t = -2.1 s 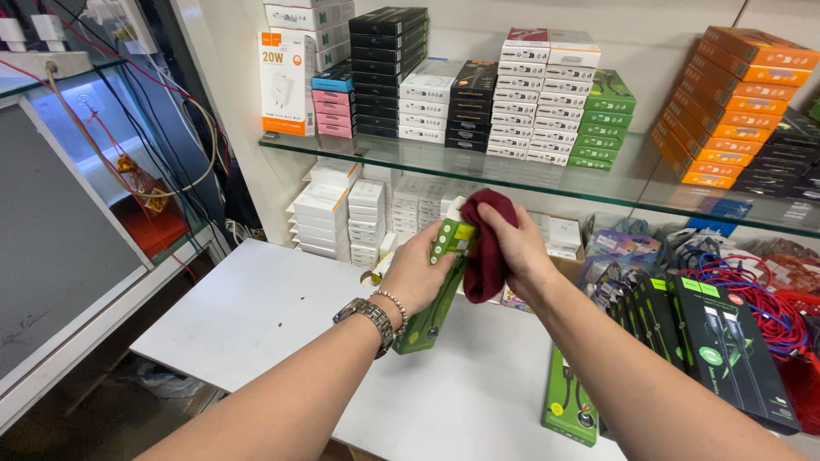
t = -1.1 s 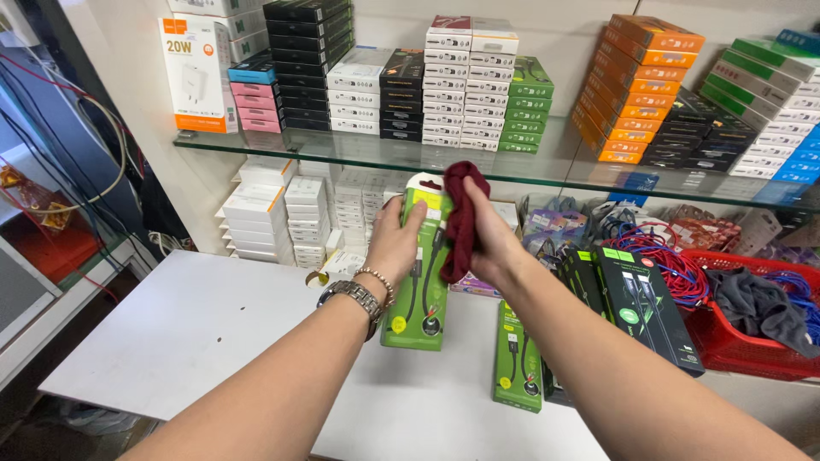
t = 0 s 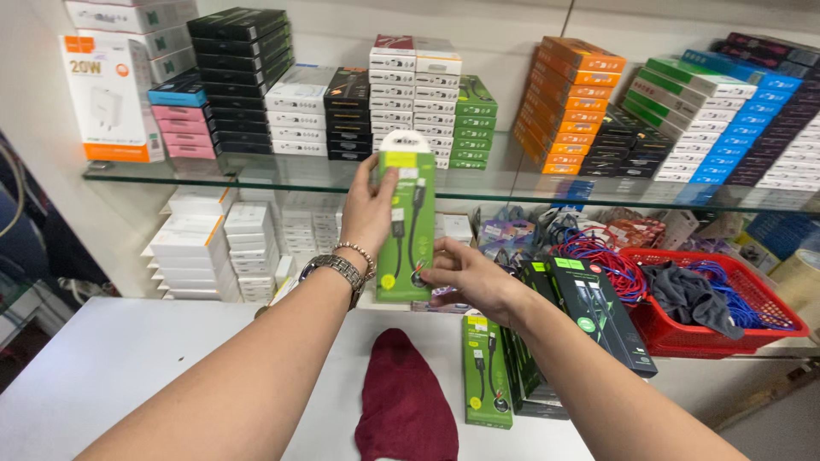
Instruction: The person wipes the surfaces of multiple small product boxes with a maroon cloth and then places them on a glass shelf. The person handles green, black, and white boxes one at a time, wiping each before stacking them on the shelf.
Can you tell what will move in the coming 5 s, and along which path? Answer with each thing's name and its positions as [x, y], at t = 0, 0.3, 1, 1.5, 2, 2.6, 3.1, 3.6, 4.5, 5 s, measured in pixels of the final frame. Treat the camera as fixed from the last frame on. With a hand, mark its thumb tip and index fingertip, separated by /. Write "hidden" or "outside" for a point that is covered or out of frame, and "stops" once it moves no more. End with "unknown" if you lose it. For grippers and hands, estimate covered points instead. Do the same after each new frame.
maroon cloth: [405, 400] [405, 400] [405, 400] [405, 400] [405, 400] [405, 400] [405, 400] [403, 379] [429, 268] [440, 269]
green cable box: [405, 220] [487, 124] [483, 64] [480, 63] [473, 88] stops
green cable box: [486, 371] [486, 371] [486, 371] [486, 371] [486, 371] [494, 361] [445, 314] [337, 311] [398, 299] [395, 298]
left hand: [393, 174]/[382, 160] [446, 173]/[447, 162] [471, 105]/[469, 93] [469, 140]/[462, 77] [475, 243]/[479, 245] [488, 354]/[487, 369] [446, 288]/[451, 300] [301, 259]/[336, 275] [421, 295]/[424, 266] [416, 275]/[415, 259]
right hand: [426, 271]/[422, 258] [487, 176]/[493, 161] [494, 103]/[500, 88] [485, 108]/[496, 75] [496, 222]/[498, 216] [500, 375]/[507, 374] [437, 355]/[466, 318] [387, 378]/[391, 345] [431, 240]/[439, 232] [433, 230]/[428, 226]

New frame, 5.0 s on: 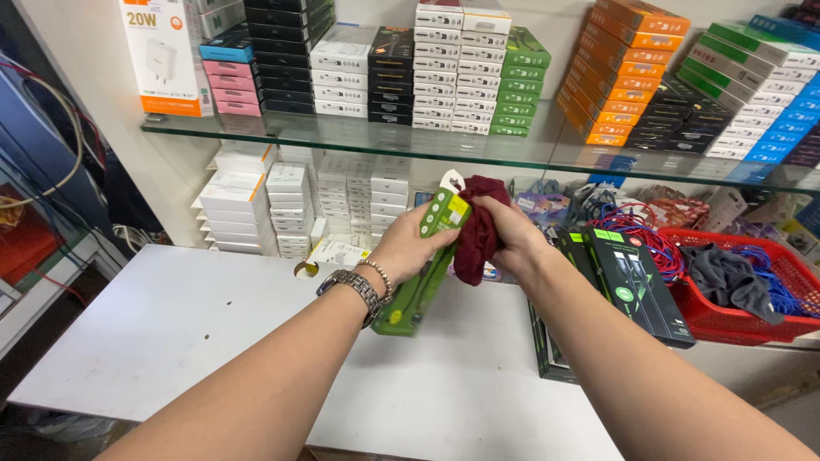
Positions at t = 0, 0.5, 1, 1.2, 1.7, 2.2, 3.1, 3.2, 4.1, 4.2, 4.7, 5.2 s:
maroon cloth: [478, 228] [425, 272] [372, 189] [373, 231] [434, 232] [453, 353] [450, 336] stops
green cable box: [424, 262] [362, 225] [400, 268] [346, 230] [407, 253] [375, 240] [513, 109] [520, 85] [527, 23] [525, 23] [529, 32] [529, 32]
left hand: [453, 234]/[451, 220] [322, 164]/[324, 172] [330, 171]/[374, 175] [315, 165]/[351, 185] [387, 186]/[386, 201] [343, 179]/[350, 196] [468, 170]/[468, 162] [479, 141]/[478, 138] [510, 52]/[504, 51] [512, 50]/[507, 57] [567, 88]/[559, 107] [615, 216]/[603, 232]
right hand: [473, 190]/[466, 187] [405, 247]/[399, 247] [364, 199]/[367, 175] [371, 261]/[376, 220] [415, 208]/[411, 204] [439, 349]/[451, 317] [511, 179]/[510, 164] [525, 156]/[523, 144] [530, 55]/[541, 32] [530, 55]/[539, 32] [571, 77]/[585, 60] [647, 208]/[644, 211]

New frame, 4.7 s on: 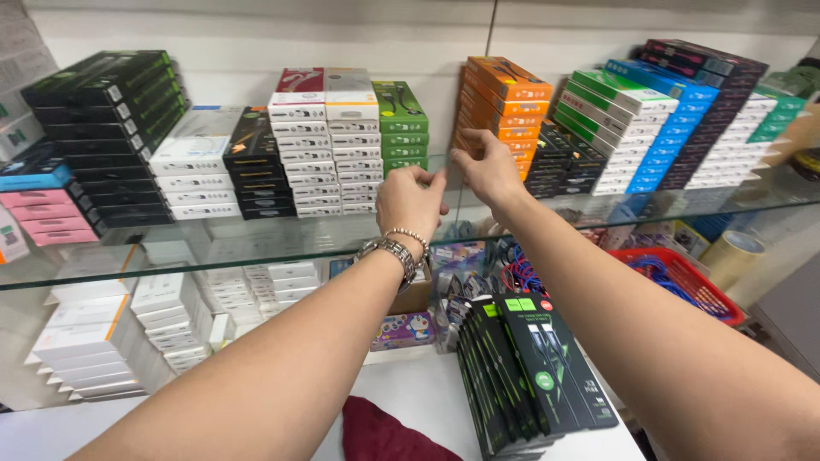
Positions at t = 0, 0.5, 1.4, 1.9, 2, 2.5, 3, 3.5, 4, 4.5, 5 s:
maroon cloth: [387, 435] [387, 435] [387, 435] [333, 359] [302, 342] [384, 353] [366, 322] [337, 380] [334, 383] [310, 338] [308, 357]
black cable box: [553, 361] [553, 361] [333, 394] [271, 426] [302, 443] [314, 411] [311, 444] outside [238, 382] [240, 371] [250, 392]
left hand: [444, 173]/[442, 190] [520, 291]/[512, 306] [303, 334]/[327, 335] [239, 353]/[290, 351] [263, 340]/[306, 328] [328, 357]/[337, 341] [330, 367]/[337, 362] [267, 329]/[250, 333] [209, 313]/[227, 330] [237, 310]/[161, 342] [212, 345]/[284, 332]
right hand: [451, 154]/[463, 133] [550, 271]/[549, 272] [389, 390]/[391, 370] [316, 345]/[318, 319] [282, 340]/[289, 315] [390, 324]/[369, 312] [344, 315]/[331, 306] [291, 363]/[285, 349] [288, 374]/[290, 350] [256, 416]/[281, 349] outside/[282, 390]

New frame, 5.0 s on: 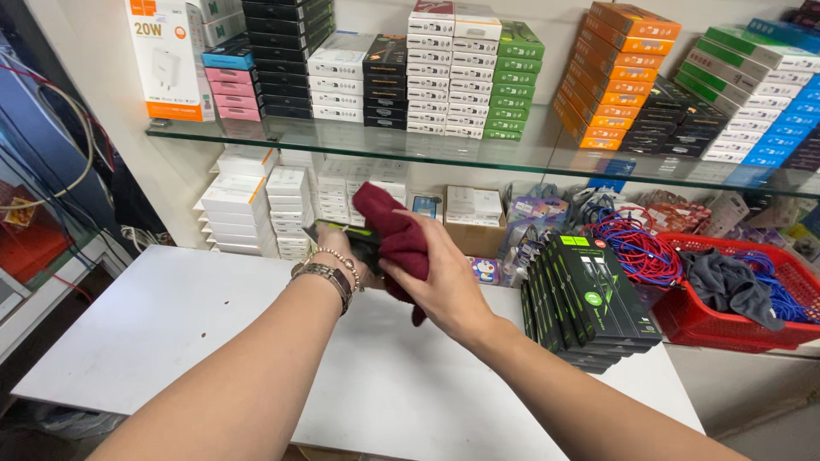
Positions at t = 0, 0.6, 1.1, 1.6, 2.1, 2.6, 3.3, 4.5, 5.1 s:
maroon cloth: [398, 243] [438, 274] [441, 233] [448, 366] stops
black cable box: [360, 243] [379, 254] [393, 275] [436, 233] [565, 160] [554, 134] [542, 104] [548, 119] [548, 119]
left hand: [335, 208]/[384, 217] [356, 201]/[395, 219] [405, 219]/[427, 254] [432, 223]/[429, 206] [545, 178]/[531, 157] [540, 152]/[545, 150] [543, 144]/[533, 124] [569, 188]/[566, 190] [595, 260]/[555, 241]
right hand: [383, 266]/[402, 215] [415, 243]/[427, 219] [418, 214]/[435, 198] [471, 261]/[458, 270] [586, 181]/[593, 165] [574, 163]/[572, 145] [555, 137]/[551, 119] [573, 190]/[578, 179] [617, 255]/[620, 261]

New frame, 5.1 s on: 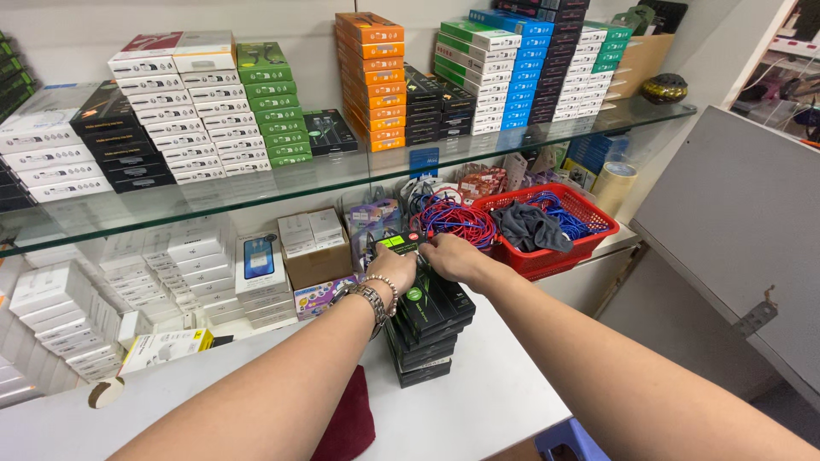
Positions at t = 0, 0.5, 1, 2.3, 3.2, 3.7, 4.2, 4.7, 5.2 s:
maroon cloth: [350, 416] [350, 416] [350, 416] [326, 256] [313, 221] [272, 285] [338, 386] stops
black cable box: [427, 284] [422, 276] [332, 276] [214, 293] [233, 284] [213, 306] [238, 298] [344, 152] [336, 124]
left hand: [412, 255]/[377, 249] [407, 252]/[394, 266] [300, 239]/[326, 246] [222, 255]/[241, 256] [212, 232]/[233, 242] [175, 297]/[190, 297] [185, 264]/[178, 277] [302, 158]/[277, 145] [333, 149]/[330, 150]
right hand: [421, 247]/[432, 249] [432, 258]/[439, 255] [359, 254]/[357, 245] [278, 204]/[265, 213] [257, 202]/[250, 207] [200, 288]/[232, 255] [301, 361]/[323, 351] [363, 187]/[374, 162] [361, 135]/[358, 134]

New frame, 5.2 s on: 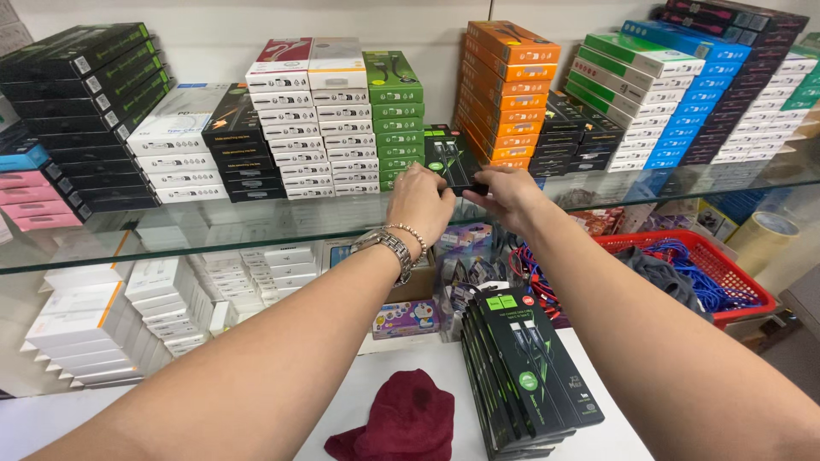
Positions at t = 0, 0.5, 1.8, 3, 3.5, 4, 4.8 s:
maroon cloth: [401, 420] [401, 420] [401, 420] [374, 379] [341, 367] [394, 323] [378, 358]
black cable box: [537, 359] [537, 359] [549, 373] [287, 420] [328, 435] [319, 453] [274, 362]
left hand: [448, 192]/[442, 190] [444, 194]/[440, 184] [511, 334]/[497, 340] [249, 348]/[294, 361] [267, 357]/[318, 349] [356, 414]/[364, 396] [249, 309]/[244, 315]
right hand: [476, 172]/[470, 168] [461, 181]/[465, 169] [548, 315]/[566, 330] [338, 383]/[357, 357] [317, 432]/[330, 382] [364, 334]/[373, 320] [342, 369]/[321, 374]

